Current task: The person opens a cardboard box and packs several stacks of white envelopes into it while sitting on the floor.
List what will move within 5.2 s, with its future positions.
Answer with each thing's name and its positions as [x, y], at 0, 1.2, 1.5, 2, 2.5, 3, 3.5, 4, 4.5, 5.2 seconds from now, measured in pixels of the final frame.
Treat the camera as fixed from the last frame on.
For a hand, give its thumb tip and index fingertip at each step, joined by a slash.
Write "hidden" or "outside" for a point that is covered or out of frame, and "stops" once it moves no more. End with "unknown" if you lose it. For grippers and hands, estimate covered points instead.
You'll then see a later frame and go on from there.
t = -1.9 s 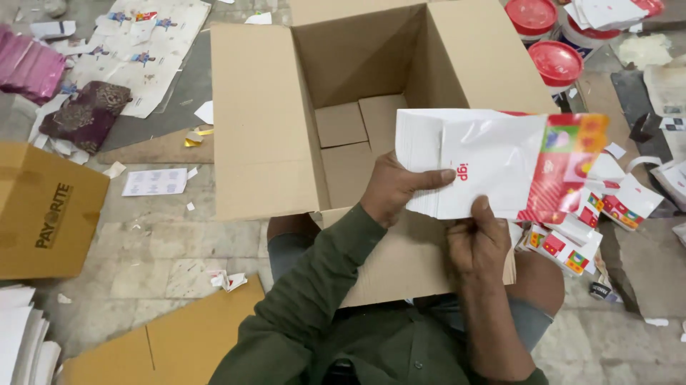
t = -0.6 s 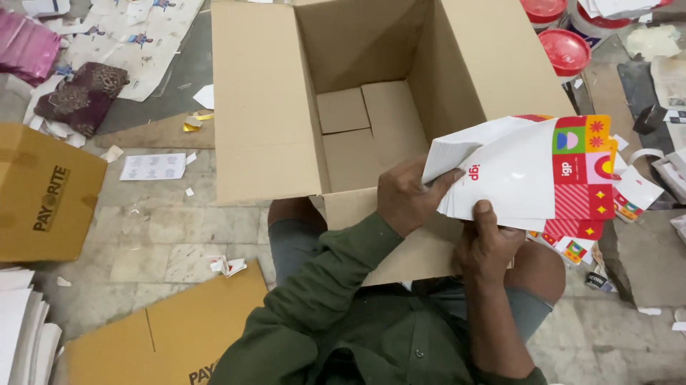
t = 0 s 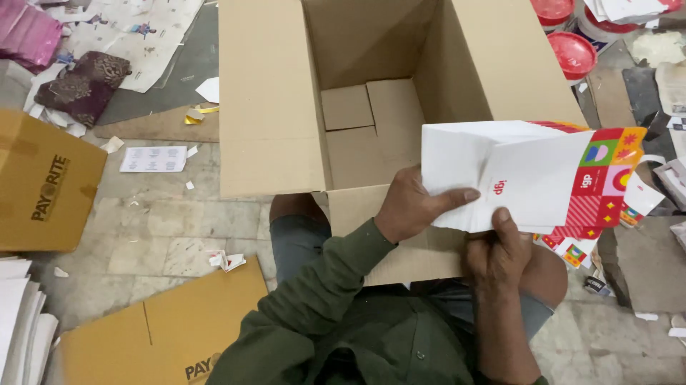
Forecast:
thick stack of white envelopes with colorful ends: [520, 178] [518, 185] [514, 187] [514, 186] [510, 185] [506, 183] [505, 185] [502, 183] stops
left hand: [473, 195]/[466, 176] [487, 199]/[499, 143] [471, 181]/[486, 147] [483, 196]/[486, 164] [483, 194]/[488, 169] [481, 201]/[483, 162] [482, 196]/[484, 166] [482, 203]/[481, 164] [481, 198]/[482, 168] [478, 202]/[476, 165]
right hand: [501, 207]/[511, 180] [520, 216]/[503, 193] [518, 215]/[507, 192] [514, 214]/[504, 192] [516, 214]/[502, 193] [515, 214]/[504, 189] [515, 215]/[502, 194] [513, 215]/[505, 188] stops

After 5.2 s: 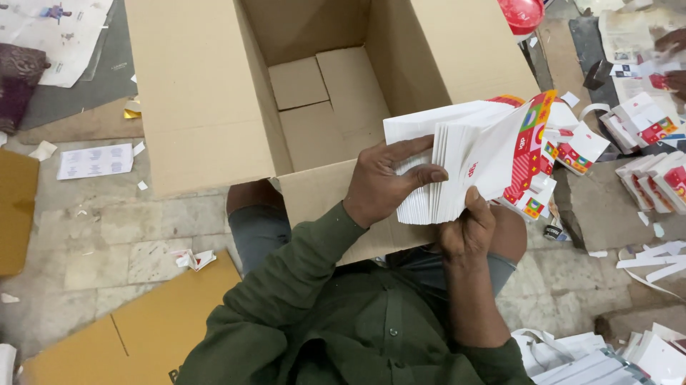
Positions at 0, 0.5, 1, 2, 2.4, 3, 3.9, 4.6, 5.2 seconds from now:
left hand: [443, 179]/[438, 141] [443, 175]/[441, 144] [443, 173]/[440, 140] [429, 168]/[446, 148] [449, 181]/[450, 129] [448, 166]/[451, 131] [457, 188]/[444, 158] [450, 180]/[444, 140] [456, 190]/[447, 149]
right hand: [474, 190]/[468, 162] [475, 191]/[463, 172] [473, 190]/[468, 166] [473, 194]/[469, 165] [471, 195]/[460, 170] [473, 193]/[460, 177] [471, 197]/[457, 182] stops

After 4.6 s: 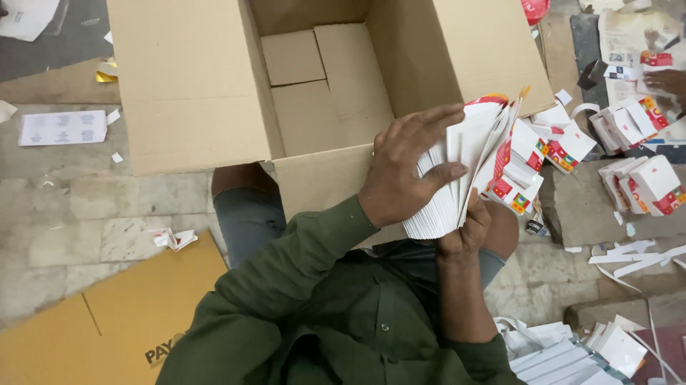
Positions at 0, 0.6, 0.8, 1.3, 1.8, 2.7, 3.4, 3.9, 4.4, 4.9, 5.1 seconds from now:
thick stack of white envelopes with colorful ends: [463, 163] [464, 159] [464, 159] [466, 161] [462, 159] [450, 154] [438, 95] [370, 78] [358, 103] [336, 105] [336, 105]
medium stack of white envelopes with colorful ends: hidden hidden hidden hidden hidden [500, 167] [596, 198] [568, 219] [561, 218] [608, 181] [581, 164]
left hand: [462, 175]/[458, 132] [467, 187]/[460, 143] [470, 187]/[462, 147] [470, 184]/[458, 152] [465, 177]/[459, 148] [448, 170]/[451, 117] [422, 104]/[407, 38] [376, 62]/[377, 20] [361, 80]/[368, 38] [516, 154]/[534, 93] [498, 190]/[490, 175]
right hand: [476, 192]/[460, 172] [472, 197]/[458, 172] [473, 197]/[459, 174] [475, 195]/[459, 174] [474, 193]/[459, 171] [478, 209]/[478, 173] [551, 230]/[547, 207] [539, 239]/[548, 215] [530, 233]/[542, 213] [561, 218]/[550, 188] [527, 205]/[533, 170]

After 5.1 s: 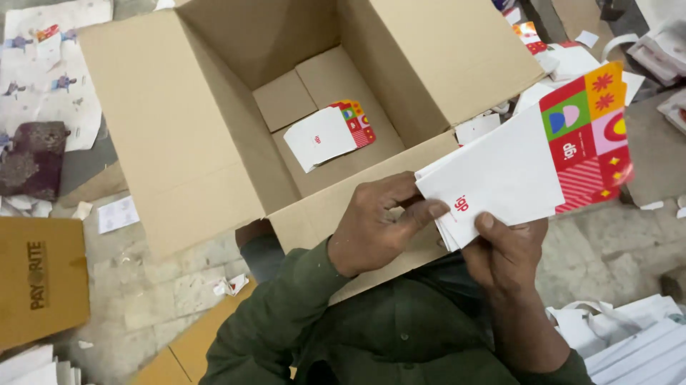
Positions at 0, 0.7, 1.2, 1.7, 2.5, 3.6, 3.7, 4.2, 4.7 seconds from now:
medium stack of white envelopes with colorful ends: [525, 160] [455, 166] [444, 175] [445, 170] [448, 170] [427, 187] stops
left hand: [439, 209]/[434, 193] [383, 191]/[377, 184] [379, 194]/[368, 189] [380, 197]/[360, 206] [389, 205]/[378, 193] [397, 237]/[399, 208] [396, 234]/[397, 209] [386, 228]/[376, 175] [393, 227]/[383, 191]
right hand: [486, 211]/[492, 170] [478, 210]/[474, 179] [438, 215]/[448, 187] [446, 212]/[451, 186] [443, 212]/[441, 186] [459, 209]/[441, 194] [460, 207]/[442, 194] [455, 205]/[442, 182] [451, 210]/[439, 176]

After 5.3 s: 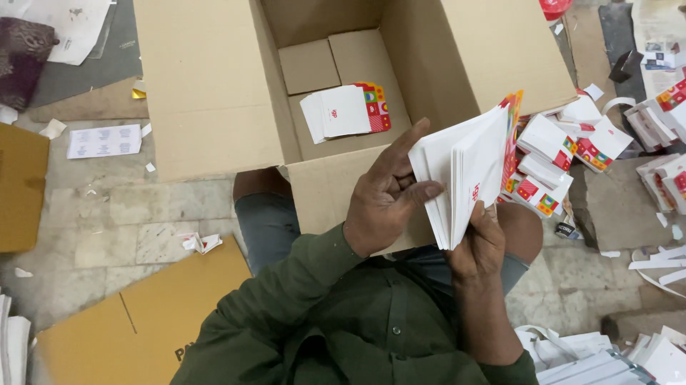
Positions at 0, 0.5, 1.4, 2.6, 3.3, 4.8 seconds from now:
medium stack of white envelopes with colorful ends: [467, 168] [461, 169] [457, 167] [484, 153] [365, 48] [373, 106]
thin stack of white envelopes with colorful ends: hidden hidden hidden [508, 181] [582, 190] [573, 195]
left hand: [437, 191]/[431, 138] [449, 205]/[444, 165] [439, 197]/[437, 166] [418, 195]/[401, 132] [317, 46]/outside [364, 62]/[362, 54]
right hand: [480, 203]/[472, 173] [474, 205]/[464, 180] [469, 205]/[457, 185] [464, 213]/[458, 196] [554, 210]/[569, 187] [552, 206]/[561, 198]

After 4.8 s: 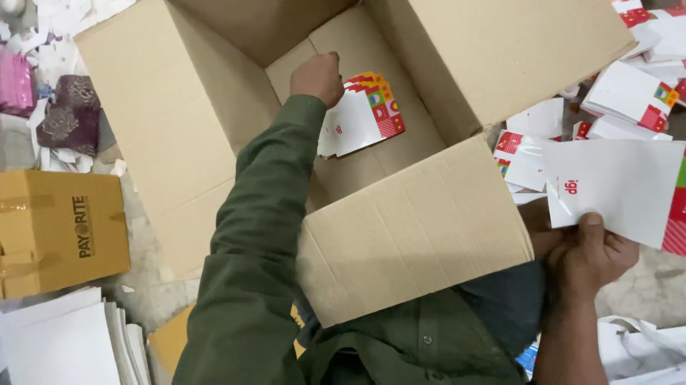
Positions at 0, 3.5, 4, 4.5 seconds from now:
thin stack of white envelopes with colorful ends: [622, 190] hidden outside outside

